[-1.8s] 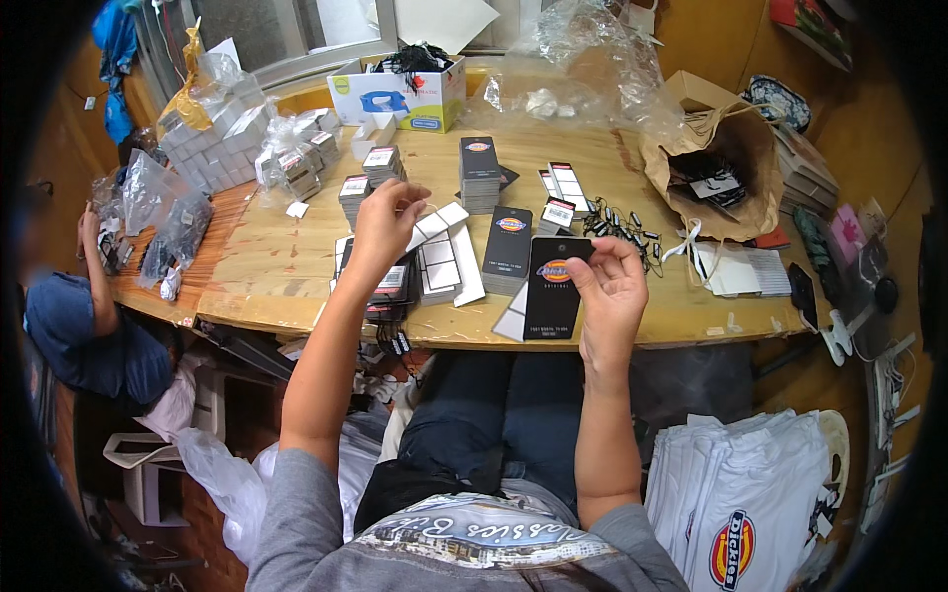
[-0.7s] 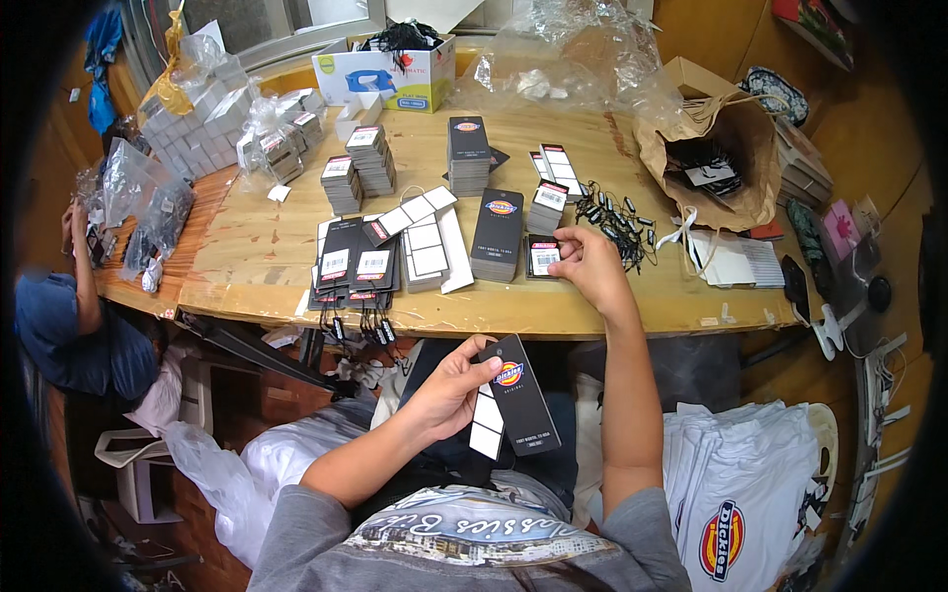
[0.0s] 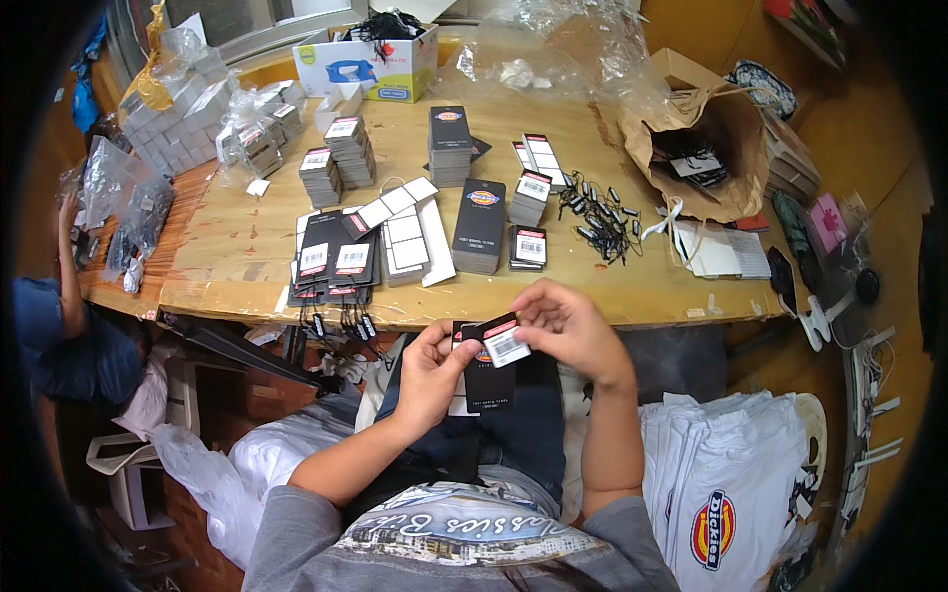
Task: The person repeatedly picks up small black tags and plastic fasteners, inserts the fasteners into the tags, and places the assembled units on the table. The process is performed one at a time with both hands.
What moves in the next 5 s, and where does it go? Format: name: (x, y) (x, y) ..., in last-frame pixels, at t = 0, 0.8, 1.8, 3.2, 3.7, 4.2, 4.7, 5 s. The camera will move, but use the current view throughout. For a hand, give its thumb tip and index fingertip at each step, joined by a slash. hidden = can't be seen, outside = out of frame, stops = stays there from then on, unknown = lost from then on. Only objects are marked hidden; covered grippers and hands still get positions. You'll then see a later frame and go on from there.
black Dickies hang tag: (487, 370) (493, 385) (556, 328) (485, 360) (499, 369) (510, 366) (500, 371) (510, 372)
small barcode tag: (504, 340) (505, 366) (575, 319) (504, 363) (511, 367) (519, 370) (507, 381) (513, 380)
black string fastener: hidden (637, 227) (573, 283) hidden hidden hidden hidden hidden
left hand: (474, 343)/(473, 323) (500, 372)/(505, 350) (563, 326)/(571, 310) (495, 373)/(488, 345) (496, 380)/(498, 358) (493, 396)/(511, 350) (489, 381)/(496, 354) (488, 387)/(500, 360)
right hand: (519, 327)/(523, 304) (643, 231)/(648, 229) (609, 274)/(594, 266) (516, 377)/(526, 368) (518, 378)/(528, 376) (527, 362)/(537, 360) (520, 379)/(531, 374) (519, 380)/(534, 378)

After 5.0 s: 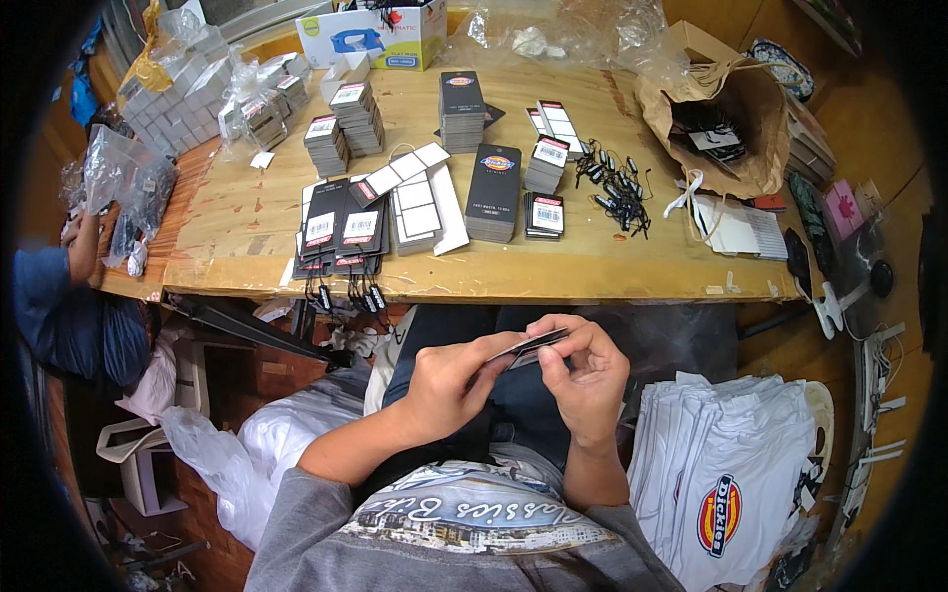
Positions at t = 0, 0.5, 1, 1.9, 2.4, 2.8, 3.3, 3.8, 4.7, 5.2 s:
black Dickies hang tag: (526, 346) (536, 347) (529, 352) (506, 367) (507, 356) (525, 383) (495, 390) hidden hidden (446, 448)
long white grid tag: hidden (496, 344) hidden hidden (498, 363) (486, 358) (486, 395) (497, 385) (471, 399) (431, 431)
black string fastener: hidden hidden hidden hidden hidden (550, 356) (534, 357) (525, 360) (512, 376) (488, 403)
left hand: (503, 362)/(516, 334) (494, 346)/(512, 321) (493, 363)/(516, 343) (498, 363)/(509, 352) (496, 353)/(492, 348) (446, 326)/(445, 326) (502, 355)/(516, 344) (510, 364)/(512, 337) (508, 386)/(510, 338) (455, 432)/(493, 410)
right hand: (536, 355)/(551, 354) (535, 350)/(552, 346) (527, 358)/(547, 352) (514, 362)/(531, 354) (514, 370)/(529, 360) (553, 361)/(551, 347) (550, 351)/(544, 336) (538, 357)/(532, 347) (522, 371)/(514, 362) (498, 396)/(491, 387)

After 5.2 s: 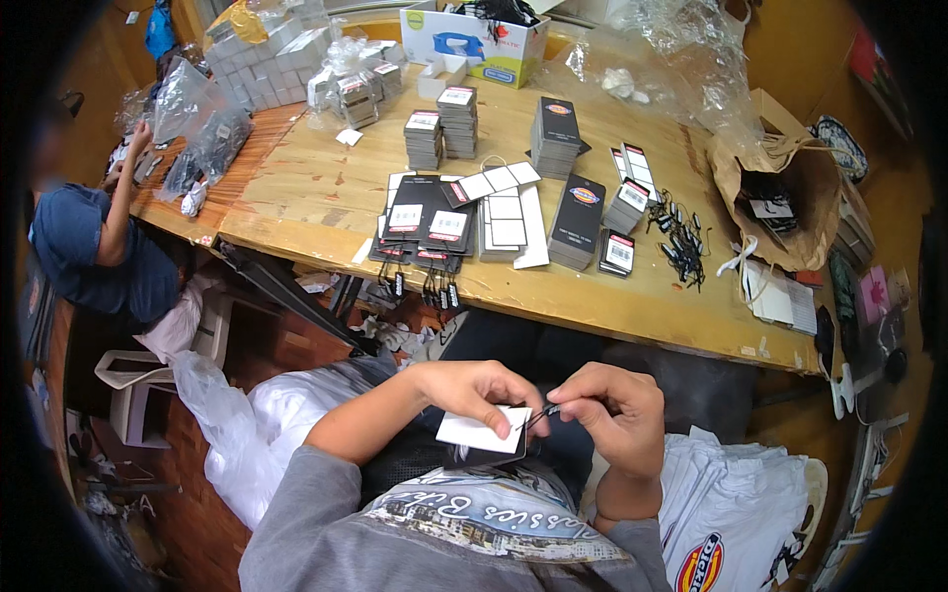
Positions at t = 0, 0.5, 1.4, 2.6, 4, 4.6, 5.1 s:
black Dickies hang tag: (496, 447) (399, 201) hidden (411, 202) stops
black string fastener: (550, 410) (412, 311) hidden hidden hidden hidden hidden
long white grid tag: (492, 182) (492, 182) (496, 162) (563, 303) hidden (613, 387) hidden
black Dickies hang tag: (579, 213) (579, 213) (572, 210) (564, 348) (568, 364) (610, 342) (596, 412)
small barcode tag: (619, 253) (619, 253) (619, 253) (619, 253) (574, 344) (624, 296) (620, 395)
black string fastener: hidden hidden hidden hidden (689, 190) (654, 284) (624, 331)
left hand: (505, 433)/(540, 420) (366, 225)/(372, 212) (467, 177)/(458, 165) (558, 330)/(558, 312) (566, 343)/(562, 337) (613, 285)/(639, 285) (619, 383)/(625, 380)
right hand: (560, 405)/(556, 396) (452, 402)/(441, 387) (569, 220)/(582, 168) (621, 272)/(622, 276) (698, 187)/(698, 188) (668, 281)/(669, 278) (634, 343)/(619, 333)

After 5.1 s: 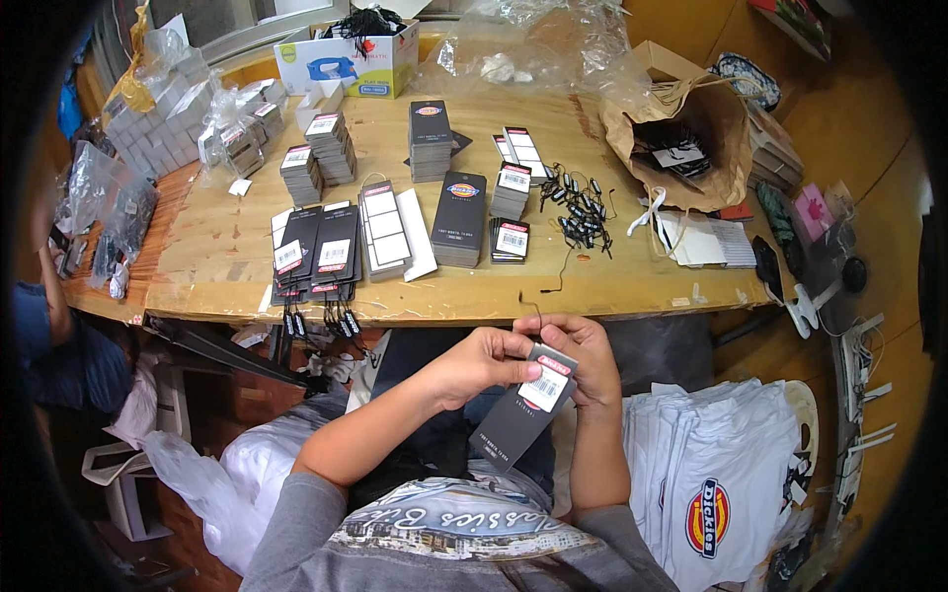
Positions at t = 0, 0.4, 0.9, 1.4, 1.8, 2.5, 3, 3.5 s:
black Dickies hang tag: (523, 406) (505, 421) (491, 444) (486, 433) (478, 436) (484, 429) (493, 436) (500, 407)
small barcode tag: (545, 382) (527, 399) (521, 419) (513, 410) (513, 411) (513, 412) (517, 426) (515, 391)
black string fastener: (535, 317) (476, 367) (478, 381) (490, 381) (496, 382) (508, 382) (637, 354) (551, 391)
left hand: (540, 371)/(547, 365) (524, 392)/(531, 385) (513, 408)/(523, 403) (511, 396)/(514, 387) (505, 387)/(511, 370) (511, 404)/(517, 391) (512, 418)/(517, 410) (510, 388)/(504, 377)
right hand: (547, 327)/(531, 319) (559, 326)/(547, 319) (528, 382)/(519, 375) (508, 397)/(511, 374) (494, 380)/(494, 366) (523, 401)/(529, 388) (639, 365)/(623, 359) (550, 396)/(557, 387)

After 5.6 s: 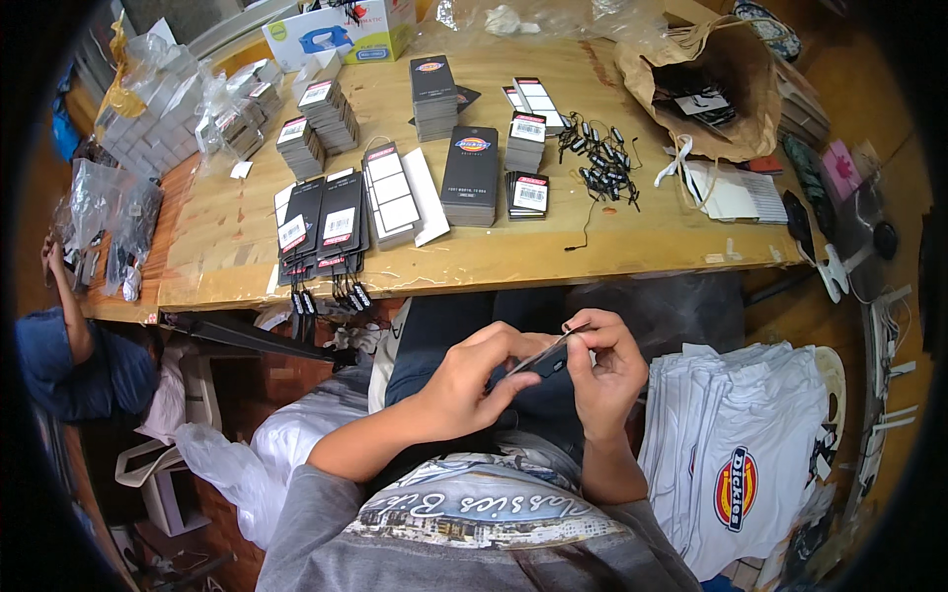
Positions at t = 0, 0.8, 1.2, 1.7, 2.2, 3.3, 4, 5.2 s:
long white grid tag: hidden (504, 347) (516, 343) (531, 339) hidden (481, 351) (481, 359) hidden
black Dickies hang tag: (545, 352) (519, 346) (555, 348) (540, 345) (545, 345) (513, 345) (502, 378) (501, 388)
small barcode tag: hidden (531, 361) hidden hidden hidden (525, 343) hidden hidden
black string fastener: hidden hidden hidden hidden hidden (557, 345) (547, 349) (533, 370)
left hand: (533, 370)/(534, 348) (525, 357)/(497, 345) (523, 370)/(542, 342) (516, 353)/(523, 336) (521, 359)/(533, 344) (473, 310)/(486, 300) (523, 344)/(518, 323) (530, 388)/(534, 329)
right hand: (566, 341)/(579, 340) (547, 353)/(561, 349) (548, 351)/(563, 347) (543, 352)/(557, 348) (545, 353)/(559, 347) (569, 348)/(565, 339) (546, 356)/(551, 338) (528, 380)/(530, 369)

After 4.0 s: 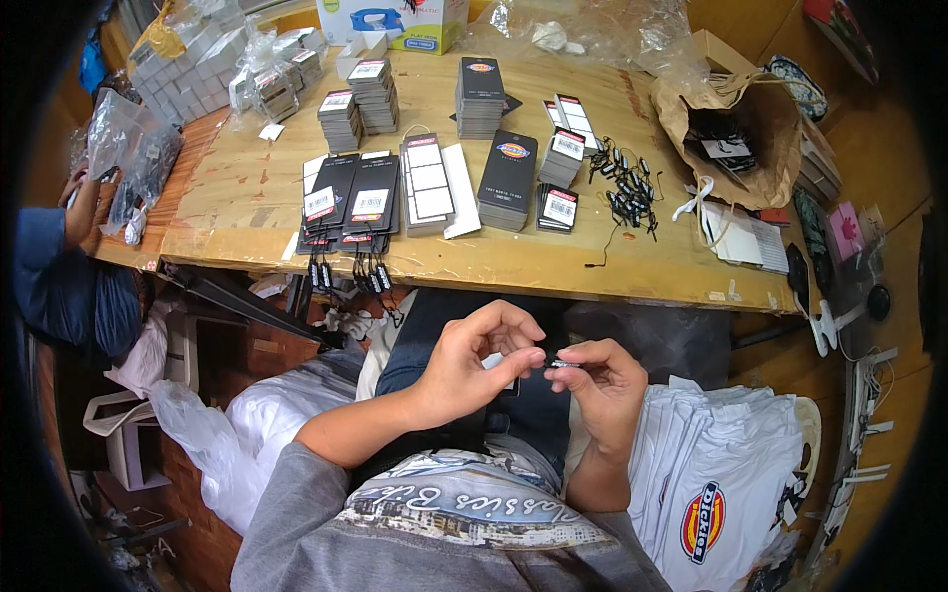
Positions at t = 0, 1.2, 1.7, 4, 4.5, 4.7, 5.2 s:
black Dickies hang tag: (511, 385) (509, 394) (422, 376) (318, 184) stops
black string fastener: (560, 363) (544, 381) (500, 408) hidden hidden hidden hidden
long white grid tag: (427, 176) (427, 176) (427, 176) (416, 172) (433, 212) (417, 231) (462, 275)
black Dickies hang tag: (508, 170) (508, 170) (508, 170) (508, 170) (511, 172) (503, 174) (493, 250)
left hand: (538, 355)/(536, 334) (539, 398)/(550, 342) (417, 387)/(423, 366) unknown
right hand: (557, 369)/(564, 352) (537, 390)/(540, 379) (515, 424)/(513, 404) (414, 149)/(413, 113) (520, 183)/(521, 124) (510, 194)/(505, 130) (495, 219)/(489, 190)

